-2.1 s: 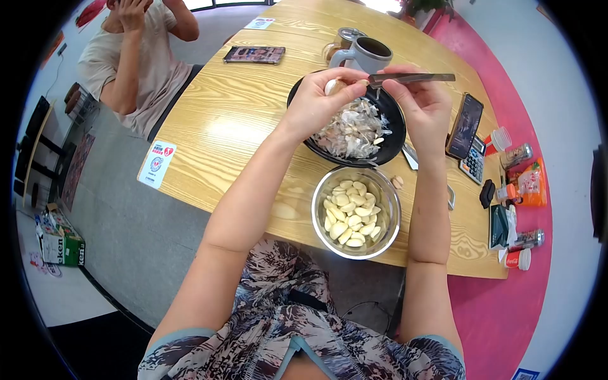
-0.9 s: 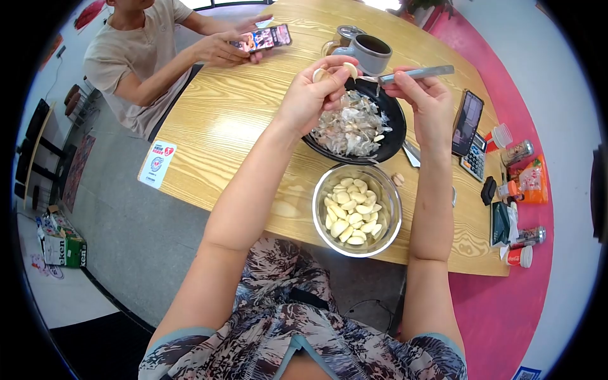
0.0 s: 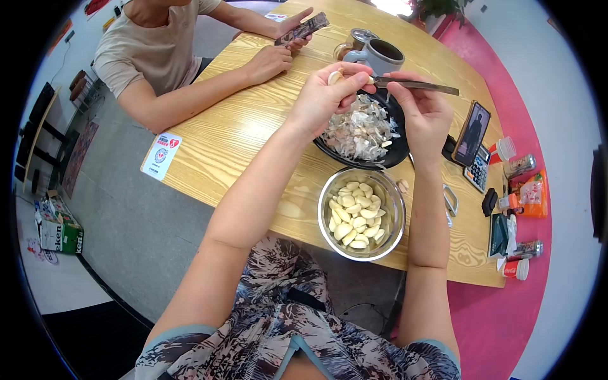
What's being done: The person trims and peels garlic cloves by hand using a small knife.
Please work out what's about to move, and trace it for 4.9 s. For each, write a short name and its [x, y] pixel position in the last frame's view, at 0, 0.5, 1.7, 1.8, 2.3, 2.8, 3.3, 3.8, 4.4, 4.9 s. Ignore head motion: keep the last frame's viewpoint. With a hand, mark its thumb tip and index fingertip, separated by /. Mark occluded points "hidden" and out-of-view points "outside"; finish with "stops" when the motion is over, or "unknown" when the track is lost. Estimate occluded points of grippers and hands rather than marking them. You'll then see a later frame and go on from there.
small metal knife: [417, 85] [435, 82] [428, 83] [427, 84] [431, 84] [435, 82] [432, 84] [431, 81] [418, 95] [422, 88]
garlic piece with papery skin: [335, 78] [333, 76] [364, 83] [365, 83] [375, 88] [371, 80] [376, 87] [369, 79] [369, 82] [361, 80]
left hand: [363, 74]/[369, 72] [357, 68]/[368, 80] [372, 86]/[382, 81] [375, 89]/[385, 81] [381, 97]/[390, 80] [374, 92]/[382, 72] [377, 96]/[387, 78] [373, 86]/[379, 70] [375, 92]/[379, 76] [360, 73]/[369, 72]
right hand: [391, 86]/[396, 76] [414, 81]/[415, 72] [403, 87]/[407, 74] [405, 88]/[407, 75] [411, 84]/[411, 78] [413, 80]/[417, 72] [411, 82]/[411, 78] [409, 84]/[413, 74] [395, 93]/[397, 84] [396, 92]/[397, 82]

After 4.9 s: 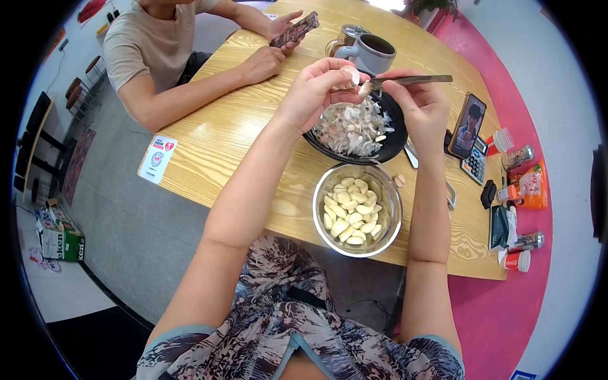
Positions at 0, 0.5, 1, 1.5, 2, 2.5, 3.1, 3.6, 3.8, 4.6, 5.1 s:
small metal knife: [411, 80] [409, 81] [437, 76] [418, 76] [417, 80] [418, 83] [423, 80] [421, 83] [425, 84] [415, 79] [407, 85]
garlic piece with papery skin: [350, 75] [348, 83] [333, 66] [343, 76] [344, 81] [342, 79] [339, 81] [344, 83] [343, 84] [359, 85] [361, 85]
slim pale garlic clove: [365, 88] [363, 87] [347, 67] [365, 75] [367, 85] [366, 81] [370, 83] [370, 85] [366, 86] [379, 197] [379, 197]
left hand: [348, 68]/[358, 66] [360, 85]/[369, 79] [343, 65]/[351, 59] [357, 79]/[365, 69] [365, 89]/[369, 80] [366, 86]/[367, 73] [365, 83]/[369, 71] [371, 91]/[372, 81] [368, 91]/[366, 83] [365, 92]/[374, 76] [366, 90]/[372, 76]
right hand: [386, 85]/[387, 75] [384, 85]/[387, 74] [419, 76]/[417, 68] [389, 80]/[393, 67] [394, 86]/[395, 73] [391, 90]/[392, 76] [395, 86]/[396, 75] [395, 87]/[398, 76] [398, 86]/[399, 76] [401, 84]/[401, 73] [386, 88]/[385, 76]

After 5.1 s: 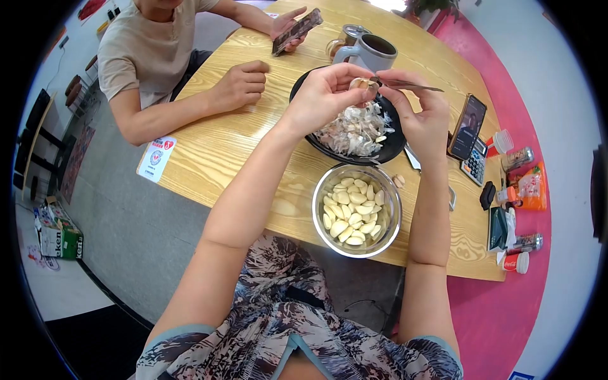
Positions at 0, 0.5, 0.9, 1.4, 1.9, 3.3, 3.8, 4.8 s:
small metal knife: [409, 86] [403, 92] [392, 92] [415, 80] [424, 79] [411, 76] [400, 80] [392, 85]
garlic piece with papery skin: [363, 85] [358, 82] [345, 71] [364, 85] [370, 90] [360, 72] [364, 80] [347, 80]
ivory garlic clove: hidden hidden hidden hidden hidden [368, 73] [374, 82] [375, 84]
left hand: [368, 91]/[374, 76] [361, 82]/[369, 75] [353, 76]/[356, 62] [367, 93]/[375, 76] [370, 97]/[376, 84] [360, 78]/[367, 60] [366, 86]/[370, 73] [370, 90]/[378, 75]
right hand: [388, 89]/[387, 76] [386, 94]/[385, 85] [380, 117]/[377, 106] [393, 84]/[394, 75] [403, 82]/[403, 76] [389, 86]/[390, 75] [375, 92]/[378, 81] [377, 92]/[374, 83]

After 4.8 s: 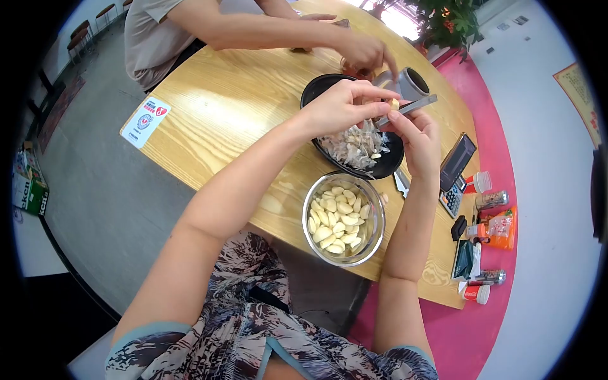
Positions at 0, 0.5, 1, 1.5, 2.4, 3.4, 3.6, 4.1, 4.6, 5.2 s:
small metal knife: [408, 109] [437, 110] [429, 111] [427, 118] [435, 118] [427, 117] [432, 118] [450, 115] [430, 115] [436, 109]
ivory garlic clove: [394, 104] [384, 92] [384, 94] [385, 94] [388, 96] [385, 100] [386, 98] [373, 75] [381, 87] [386, 91]
left hand: [389, 109]/[399, 97] [385, 95]/[385, 87] [387, 103]/[392, 91] [387, 104]/[393, 93] [391, 104]/[391, 97] [395, 113]/[393, 102] [395, 112]/[390, 101] [370, 69]/[375, 73] [378, 84]/[385, 84] [383, 92]/[390, 87]
right hand: [394, 112]/[390, 103] [413, 106]/[422, 95] [404, 107]/[409, 97] [402, 110]/[409, 98] [413, 109]/[420, 100] [402, 111]/[409, 100] [407, 112]/[414, 101] [431, 106]/[435, 99] [405, 107]/[410, 99] [415, 106]/[419, 97]

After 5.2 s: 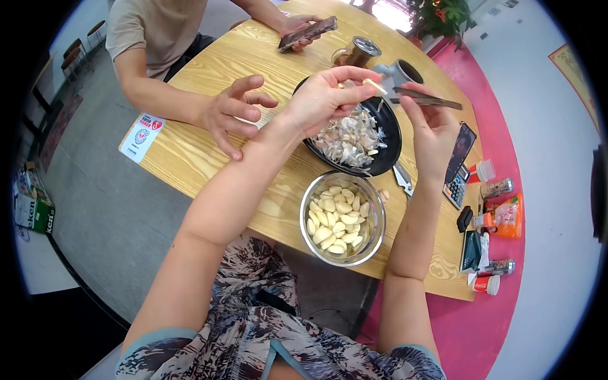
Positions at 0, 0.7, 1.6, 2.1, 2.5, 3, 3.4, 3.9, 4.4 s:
small metal knife: [427, 99] [426, 102] [435, 103] [431, 100] [442, 103] [434, 104] [418, 102] [431, 106] [429, 104]
left hand: [370, 87]/[378, 81] [376, 96]/[374, 85] [378, 98]/[376, 87] [379, 98]/[376, 90] [379, 95]/[377, 86] [380, 99]/[383, 88] [368, 81]/[373, 78] [373, 84]/[380, 87] [368, 79]/[376, 86]
right hand: [405, 98]/[409, 88] [401, 95]/[409, 87] [415, 92]/[417, 88] [419, 92]/[416, 88] [421, 95]/[426, 89] [413, 99]/[415, 94] [399, 104]/[402, 99] [407, 98]/[413, 91] [405, 97]/[412, 89]

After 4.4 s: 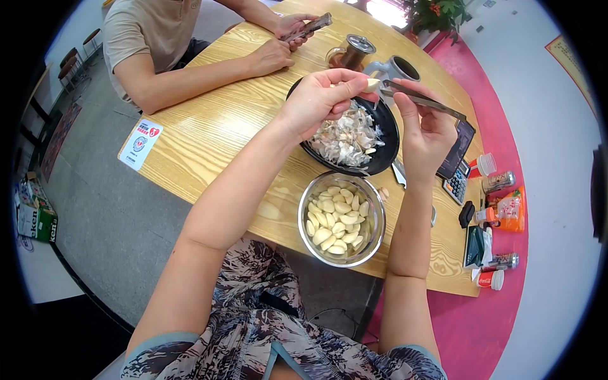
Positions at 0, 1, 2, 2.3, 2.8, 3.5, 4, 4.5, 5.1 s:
small metal knife: [424, 101] [414, 102] [408, 102] [419, 98] [416, 101] [416, 99] [415, 102] [429, 99] [428, 100]
ivory garlic clove: [371, 84] [359, 74] [366, 80] [372, 87] [363, 80] [362, 89] [365, 93] [371, 97] [375, 93]
left hand: [361, 77]/[369, 84] [348, 67]/[362, 75] [356, 74]/[367, 80] [363, 80]/[370, 87] [355, 75]/[365, 81] [355, 78]/[370, 93] [356, 83]/[368, 97] [362, 87]/[374, 100] [365, 87]/[381, 88]
right hand: [399, 94]/[405, 85] [387, 106]/[388, 94] [385, 104]/[385, 94] [395, 95]/[400, 84] [394, 101]/[396, 92] [392, 100]/[397, 86] [395, 97]/[398, 87] [408, 94]/[410, 88] [406, 99]/[408, 93]

